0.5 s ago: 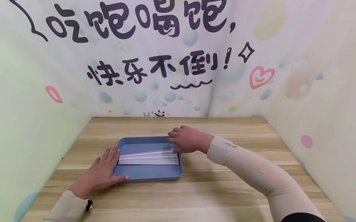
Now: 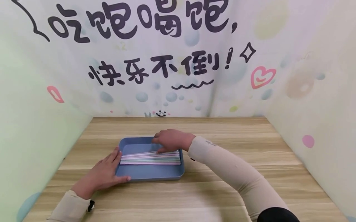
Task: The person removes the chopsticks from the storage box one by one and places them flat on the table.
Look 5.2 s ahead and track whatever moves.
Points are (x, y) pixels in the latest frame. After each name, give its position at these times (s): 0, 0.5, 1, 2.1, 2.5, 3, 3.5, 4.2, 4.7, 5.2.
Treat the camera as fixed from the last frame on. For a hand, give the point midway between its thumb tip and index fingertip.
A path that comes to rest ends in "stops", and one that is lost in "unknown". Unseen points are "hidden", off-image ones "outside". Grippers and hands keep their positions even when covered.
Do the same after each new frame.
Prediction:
purple straw-like chopstick: (150, 152) (150, 152) (150, 152) (150, 152) (150, 151) (150, 151) (151, 148) (161, 143) (176, 144) (196, 148)
right hand: (154, 148) (151, 145) (148, 148) (149, 151) (150, 151) (149, 152) (149, 148) (161, 142) (176, 144) (194, 147)

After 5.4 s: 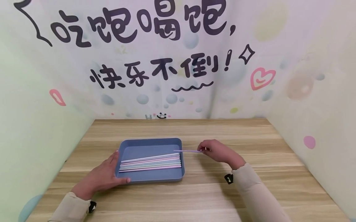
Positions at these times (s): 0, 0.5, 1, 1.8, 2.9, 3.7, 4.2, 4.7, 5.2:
purple straw-like chopstick: (202, 152) (213, 160) (217, 169) (220, 174) stops
right hand: (200, 152) (210, 160) (214, 168) (216, 173) (179, 155) (152, 149) (148, 154) stops

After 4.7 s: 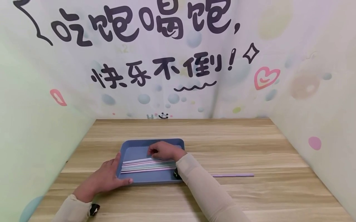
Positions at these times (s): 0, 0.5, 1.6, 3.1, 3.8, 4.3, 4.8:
pale pink straw-like chopstick: (151, 158) (152, 159) (153, 157) (157, 151) (177, 153) (197, 153) (212, 157)
right hand: (150, 156) (151, 157) (151, 157) (157, 150) (176, 152) (195, 153) (208, 157)

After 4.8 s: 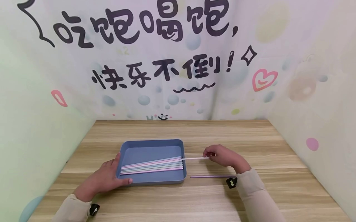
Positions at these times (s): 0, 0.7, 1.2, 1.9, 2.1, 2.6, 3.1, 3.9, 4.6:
pale pink straw-like chopstick: (211, 157) (220, 164) (222, 168) (221, 171) stops
right hand: (206, 157) (215, 163) (219, 167) (217, 171) (218, 171) (218, 171) (214, 164) (180, 150) (157, 146)

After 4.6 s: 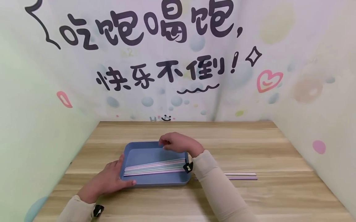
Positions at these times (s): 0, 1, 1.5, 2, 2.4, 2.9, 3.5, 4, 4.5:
right hand: (161, 147) (154, 160) stops

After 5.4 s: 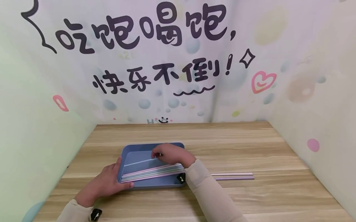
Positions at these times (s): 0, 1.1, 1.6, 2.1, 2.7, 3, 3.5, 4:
light blue straw-like chopstick: (155, 158) (192, 156) (211, 157) (220, 163) (225, 169) stops
right hand: (155, 158) (191, 156) (209, 156) (219, 162) (223, 168) (222, 169) (221, 169) (217, 163)

